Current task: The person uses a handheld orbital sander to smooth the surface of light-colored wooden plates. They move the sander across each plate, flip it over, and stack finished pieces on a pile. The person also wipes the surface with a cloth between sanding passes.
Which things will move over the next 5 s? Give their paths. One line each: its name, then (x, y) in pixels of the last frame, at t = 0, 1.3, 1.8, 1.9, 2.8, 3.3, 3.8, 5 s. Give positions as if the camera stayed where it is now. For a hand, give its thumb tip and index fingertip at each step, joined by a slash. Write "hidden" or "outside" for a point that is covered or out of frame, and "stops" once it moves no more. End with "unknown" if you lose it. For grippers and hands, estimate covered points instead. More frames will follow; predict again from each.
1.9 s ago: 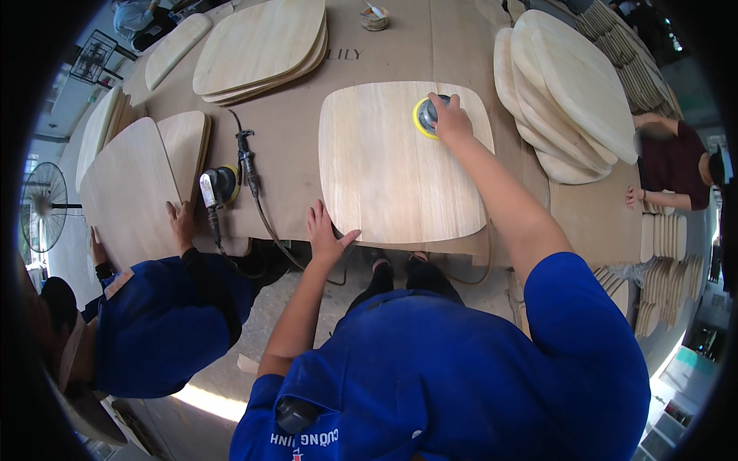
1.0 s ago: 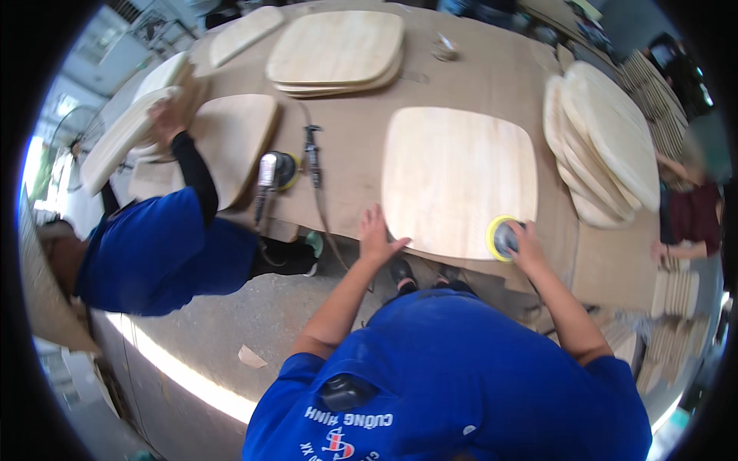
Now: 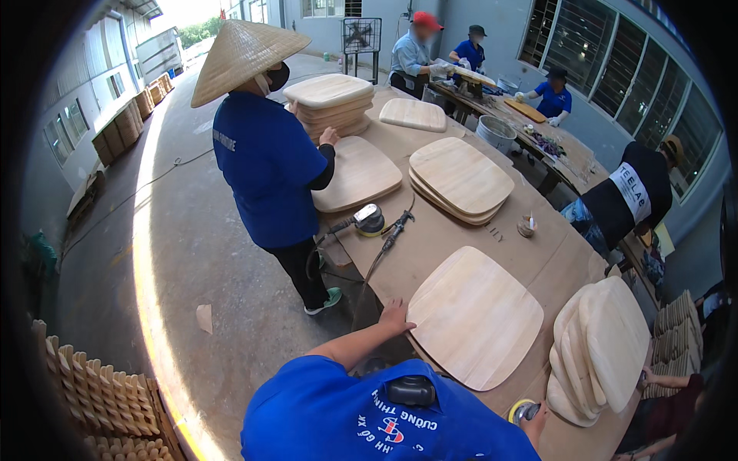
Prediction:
light wooden plate: (475, 317) (477, 309) (451, 273) (448, 254) (462, 172) stops
light wooden plate: (617, 340) (617, 340) (617, 340) (617, 340) (617, 340) (617, 340) (617, 340) (566, 377)
left hand: (412, 327)/(405, 301) (460, 344)/(462, 344) (425, 290)/(426, 284) (417, 270)/(420, 264) (440, 195)/(437, 199) (454, 289)/(454, 286) (570, 318)/(562, 307) (550, 312)/(547, 310)
right hand: (521, 420)/(541, 400) (522, 377)/(510, 378) (481, 327)/(471, 324) (483, 304)/(474, 301) (513, 282)/(511, 266) (621, 325)/(625, 317) (635, 407)/(645, 385) (543, 436)/(541, 430)

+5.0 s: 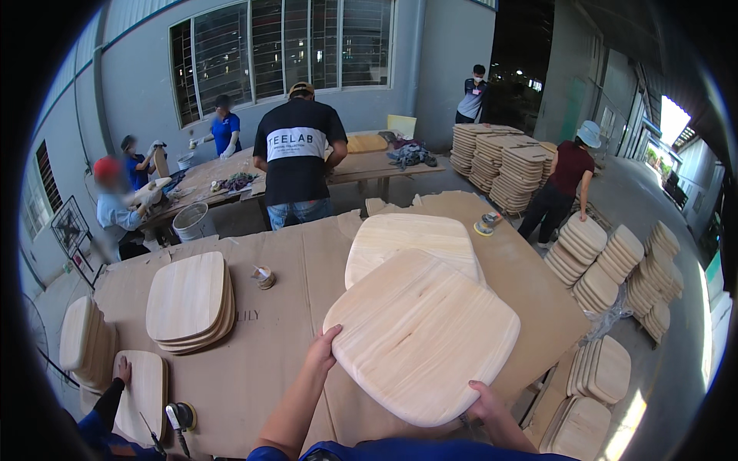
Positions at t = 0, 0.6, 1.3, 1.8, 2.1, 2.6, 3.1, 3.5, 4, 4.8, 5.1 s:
light wooden plate: (422, 334) (391, 357) (268, 393) (295, 414) (322, 408) stops
left hand: (340, 327)/(341, 322) (375, 418)/(386, 430) (231, 414)/(210, 385) (262, 447)/(239, 434) (279, 435)/(260, 423) (328, 444)/(316, 424) (310, 423)/(285, 411) (320, 414)/(296, 400) (313, 389)/(291, 376) (363, 352)/(343, 337) (385, 367)/(374, 347)
right hand: (470, 383)/(465, 373) (429, 358)/(425, 330) (302, 407)/(305, 384) (361, 401)/(378, 386) (388, 412)/(404, 390) (393, 419)/(406, 398) (393, 420)/(404, 397) (392, 421)/(402, 398) (391, 422)/(402, 399) (385, 426)/(399, 404) (385, 426)/(400, 404)

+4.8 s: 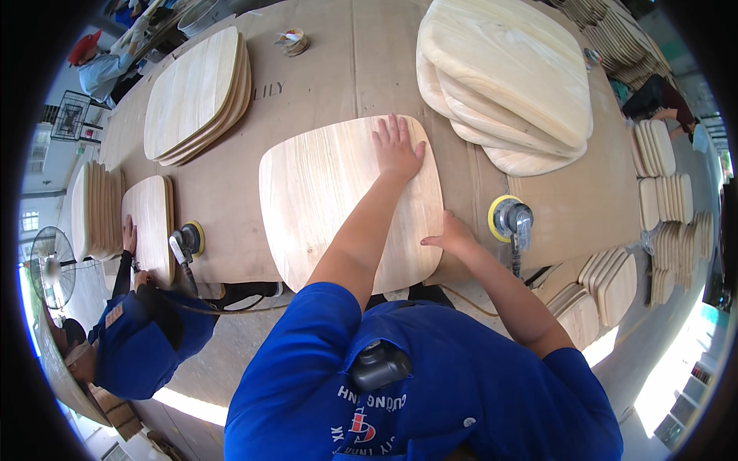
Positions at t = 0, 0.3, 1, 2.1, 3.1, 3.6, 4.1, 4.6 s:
orbital sander with yellow pad: (511, 219) (511, 219) (511, 219) (498, 216) (385, 166) (367, 164) (380, 174) (363, 143)
left hand: (416, 142)/(392, 118) (440, 167)/(431, 138) (397, 192)/(377, 169) (410, 277)/(420, 252) (339, 260)/(309, 234) (337, 261)/(308, 235) unknown
right hand: (421, 244)/(443, 218) (422, 244)/(444, 219) (423, 243)/(441, 218) (497, 223)/(508, 191) (400, 173)/(387, 144) (381, 165)/(366, 146) (390, 177)/(378, 154) (372, 149)/(364, 124)

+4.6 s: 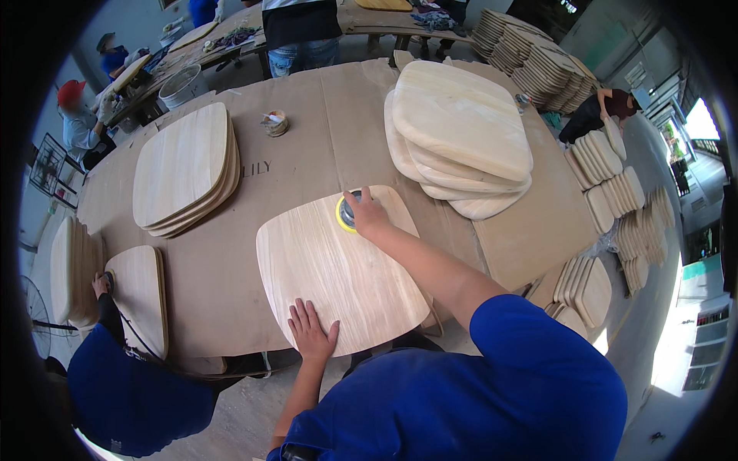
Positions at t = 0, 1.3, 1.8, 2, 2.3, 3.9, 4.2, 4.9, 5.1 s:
orbital sander with yellow pad: (351, 212) (362, 215) (366, 251) (369, 265) (387, 304) hidden hidden (290, 302) (328, 313)
right hand: (356, 218)/(347, 196) (370, 219)/(359, 196) (376, 257)/(363, 234) (380, 273)/(366, 250) (405, 312)/(382, 297) (420, 270)/(400, 252) (427, 266)/(407, 245) (322, 305)/(293, 296) (337, 308)/(309, 300)

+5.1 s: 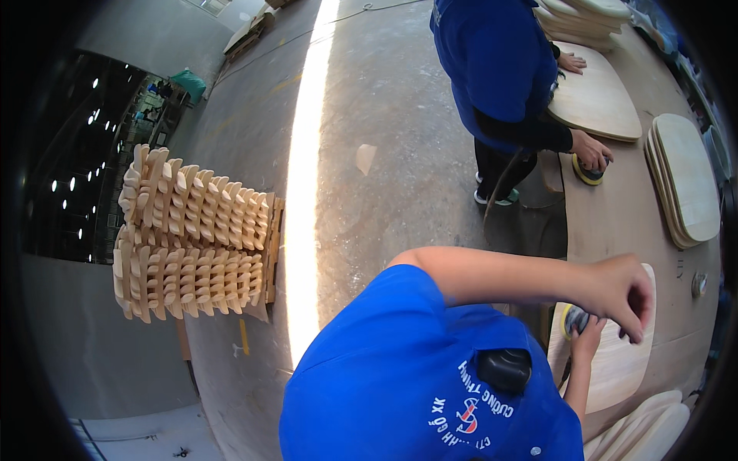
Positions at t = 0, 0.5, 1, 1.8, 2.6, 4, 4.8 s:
orbital sander with yellow pad: (577, 319) (610, 297) (599, 321) (595, 303) (617, 324) (612, 392) (613, 428)
light wooden plate: (607, 346) (607, 346) (607, 346) (607, 346) (607, 346) (598, 332) (612, 352)
left hand: (633, 343)/(632, 333) (563, 285)/(557, 284) (532, 284)/(525, 282) (536, 312)/(534, 309) (528, 292)/(529, 291) (546, 284)/(553, 252) (575, 435)/(605, 432)
right hand: (575, 327)/(592, 304) (608, 305)/(628, 284) (592, 329)/(613, 315) (586, 310)/(598, 290) (607, 328)/(624, 313) (606, 389)/(621, 375) (604, 422)/(606, 406)

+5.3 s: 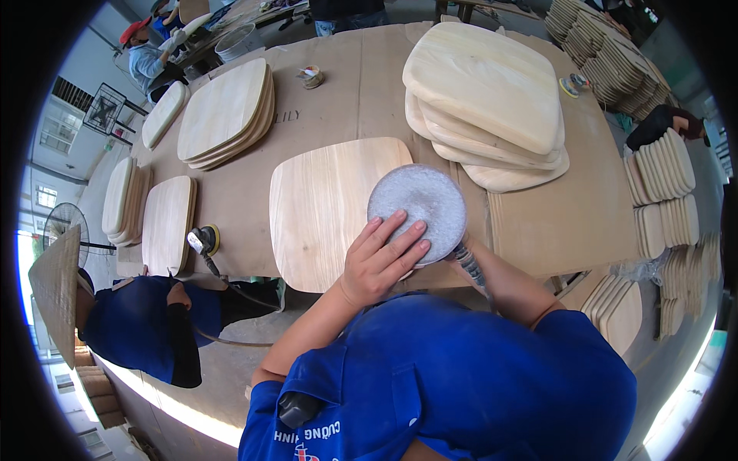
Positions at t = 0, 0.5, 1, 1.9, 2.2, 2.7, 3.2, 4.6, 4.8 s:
orbital sander with yellow pad: (416, 213) (433, 210) (472, 226) (472, 229) (471, 229) (481, 221) stops
light wooden plate: (334, 212) (334, 212) (334, 212) (335, 203) (332, 200) (334, 201) (302, 184) (215, 103) (215, 103)
left hand: (416, 259)/(425, 240) (422, 263)/(431, 252) (317, 287)/(313, 291) (298, 251)/(311, 251) (294, 243)/(309, 245) (296, 242)/(312, 237) (280, 231)/(285, 223) (191, 130)/(191, 129) (246, 108)/(249, 103)
right hand: (431, 205)/(411, 209) (445, 204)/(426, 209) (476, 234)/(474, 203) (472, 240)/(473, 206) (473, 239)/(473, 205) (433, 213)/(427, 209) (394, 220)/(383, 219) (271, 164)/(270, 164) (332, 165)/(328, 157)

